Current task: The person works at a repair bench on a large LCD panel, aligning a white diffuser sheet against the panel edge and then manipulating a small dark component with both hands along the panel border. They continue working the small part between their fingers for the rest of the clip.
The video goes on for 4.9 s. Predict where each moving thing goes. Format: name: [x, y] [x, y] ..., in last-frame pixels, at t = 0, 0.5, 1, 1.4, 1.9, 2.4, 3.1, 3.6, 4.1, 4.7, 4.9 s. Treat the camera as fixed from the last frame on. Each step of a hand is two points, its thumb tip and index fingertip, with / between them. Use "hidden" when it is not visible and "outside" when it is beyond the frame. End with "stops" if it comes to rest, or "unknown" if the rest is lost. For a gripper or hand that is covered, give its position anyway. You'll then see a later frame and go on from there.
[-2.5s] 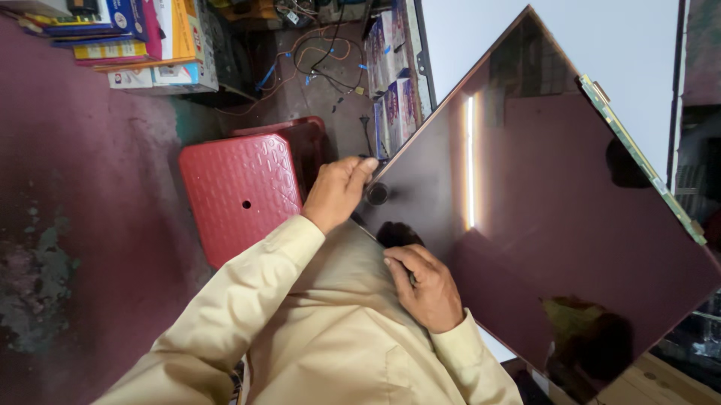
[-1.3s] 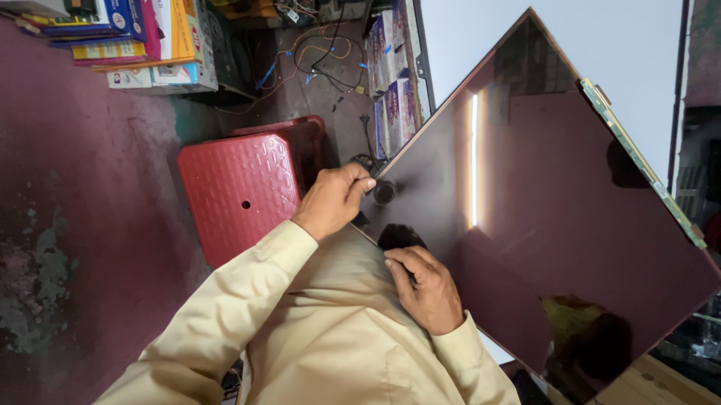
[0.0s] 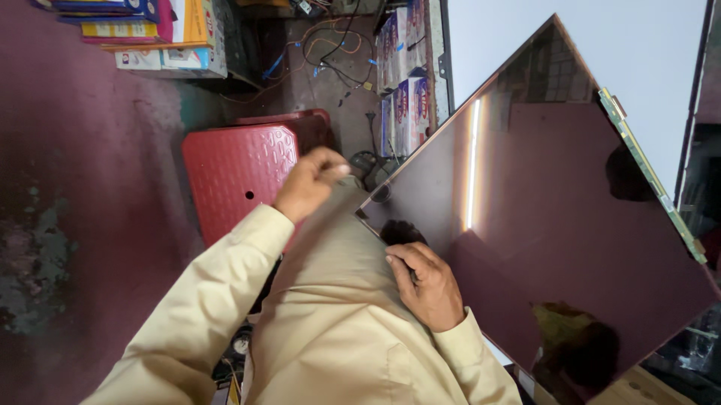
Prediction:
large dark glossy LCD panel with green circuit strip: [543, 219] [545, 249] [542, 256] [562, 252] [566, 243] [564, 240] [568, 238] [567, 238] [568, 237] [563, 228] [577, 217]
left hand: [356, 167]/[349, 155] [375, 180]/[369, 181] [372, 171]/[370, 172] [506, 56]/[521, 39] [518, 32]/[524, 30] [516, 30]/[520, 29] [513, 29]/[535, 20] [513, 27]/[520, 27] [516, 22]/[525, 15] [507, 34]/[531, 18] [511, 29]/[530, 17]
right hand: [390, 259]/[390, 249] [396, 256]/[397, 247] [402, 245]/[403, 237] [415, 237]/[416, 230] [426, 227]/[428, 219] [428, 221]/[428, 215] [429, 219]/[427, 212] [427, 218]/[426, 212] [426, 219]/[426, 211] [547, 61]/[552, 49] [559, 18]/[563, 5]

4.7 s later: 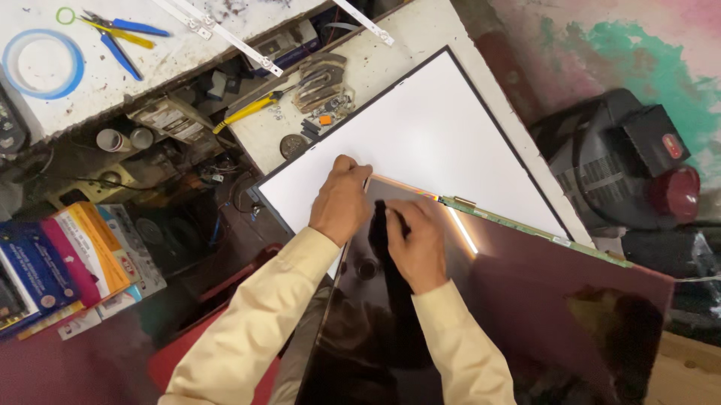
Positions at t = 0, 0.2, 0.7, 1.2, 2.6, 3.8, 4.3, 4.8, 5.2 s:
large dark glossy LCD panel with green circuit strip: [484, 335] [482, 333] [474, 333] [469, 339] stops
left hand: [357, 191]/[369, 170] [357, 186]/[368, 170] [352, 218]/[351, 207] [343, 287]/[309, 276] [347, 294]/[338, 299] stops
right hand: [390, 212]/[388, 202] [378, 183]/[376, 173] [367, 174]/[366, 168] [370, 176]/[365, 171] [376, 176]/[369, 170] [377, 175]/[376, 169] [371, 175]/[368, 171] stops

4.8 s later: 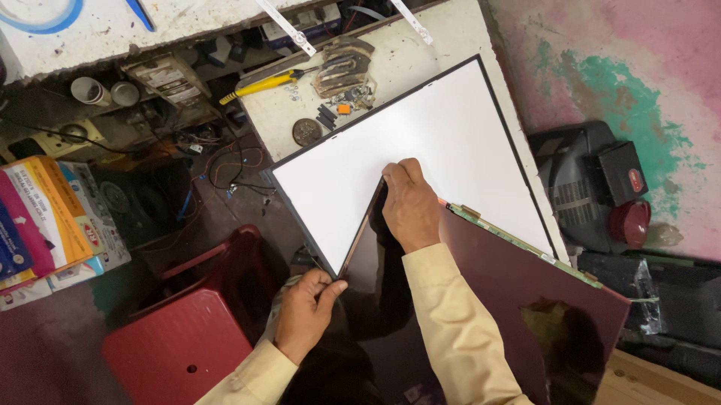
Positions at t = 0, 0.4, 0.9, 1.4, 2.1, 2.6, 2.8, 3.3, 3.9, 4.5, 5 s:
left hand: [342, 283]/[330, 292] [342, 283]/[330, 289] [340, 283]/[330, 290] [342, 284]/[331, 289] [342, 284]/[329, 290] [342, 284]/[331, 289] [343, 285]/[332, 289] [344, 284]/[334, 289] [344, 284]/[334, 288] [344, 287]/[332, 291] [327, 274]/[310, 266]
right hand: [384, 167]/[382, 164] [389, 165]/[386, 162] [384, 172]/[383, 163] [380, 173]/[380, 162] [385, 171]/[387, 165] [384, 166]/[390, 166] [390, 164]/[396, 161] [384, 170]/[389, 166] [397, 175]/[401, 162] [386, 173]/[389, 170] [405, 185]/[408, 181]

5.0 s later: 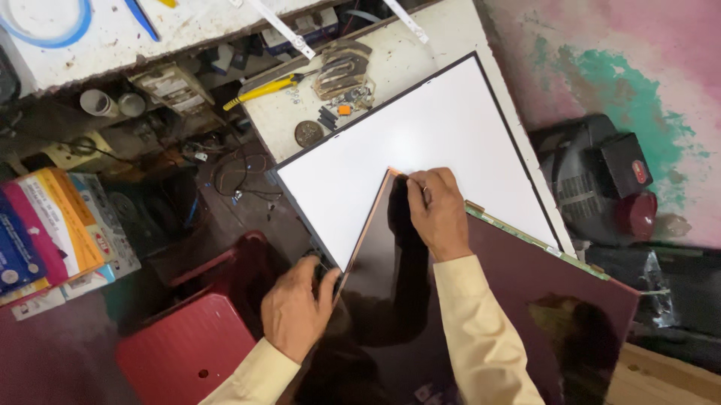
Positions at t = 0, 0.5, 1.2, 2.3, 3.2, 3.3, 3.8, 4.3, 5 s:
large dark glossy LCD panel with green circuit strip: [469, 335] [480, 336] [483, 334] [490, 332] [483, 334] [483, 333] [484, 332] [484, 332] [477, 329]
left hand: [333, 270]/[317, 263] [379, 183]/[384, 162] [364, 174]/[368, 170] [364, 170]/[369, 162] [354, 181]/[366, 173] [352, 181]/[366, 170] [370, 186]/[365, 174] [373, 182]/[369, 172] [375, 190]/[380, 184]
right hand: [407, 180]/[410, 176] [418, 243]/[420, 235] [420, 275]/[424, 266] [398, 191]/[401, 184] [414, 210]/[417, 207] [410, 211]/[413, 206] [396, 198]/[399, 188] [382, 176]/[384, 169] [385, 193]/[388, 187]

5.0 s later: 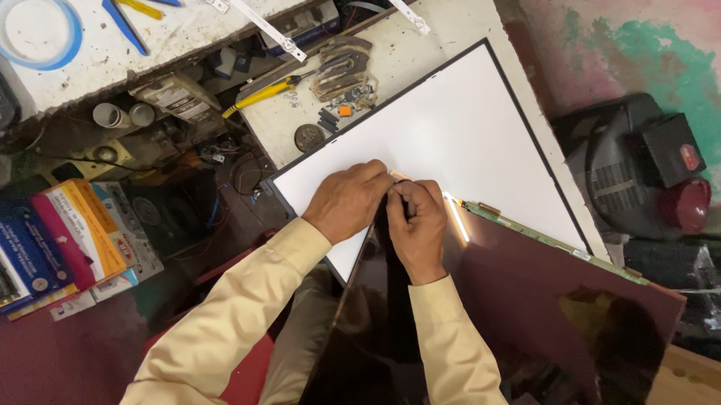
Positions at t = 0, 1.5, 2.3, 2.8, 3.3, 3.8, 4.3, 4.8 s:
left hand: [380, 191]/[385, 185] [373, 213]/[376, 206] [373, 216]/[383, 206] [365, 241]/[375, 233] [348, 231]/[346, 227] [291, 247]/[273, 254] [255, 245]/[242, 252] [321, 266]/[314, 261]
right hand: [392, 194]/[394, 188] [391, 218]/[399, 195] [380, 231]/[383, 221] [383, 225]/[383, 206] [385, 201]/[390, 193] [392, 204]/[397, 201] [383, 206]/[387, 197] [390, 200]/[391, 192]

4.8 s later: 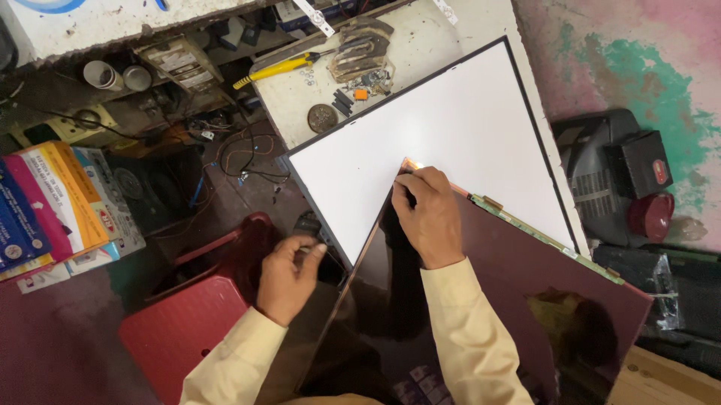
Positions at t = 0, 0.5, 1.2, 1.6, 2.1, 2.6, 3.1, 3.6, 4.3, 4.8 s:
left hand: [321, 248]/[313, 243] [327, 257]/[320, 248] [356, 176]/[359, 165] [261, 204]/[255, 198] [350, 206]/[355, 190] [358, 203]/[364, 189] [376, 202]/[391, 177] [386, 199]/[393, 187] [384, 199]/[387, 192] [379, 208]/[393, 184]
right hand: [398, 186]/[400, 178] [404, 181]/[409, 180] [410, 191]/[414, 187] [435, 226]/[444, 232] [408, 203]/[413, 190] [396, 192]/[400, 191] [395, 193]/[403, 188] [397, 202]/[406, 196] [391, 204]/[396, 184] [387, 211]/[392, 200]

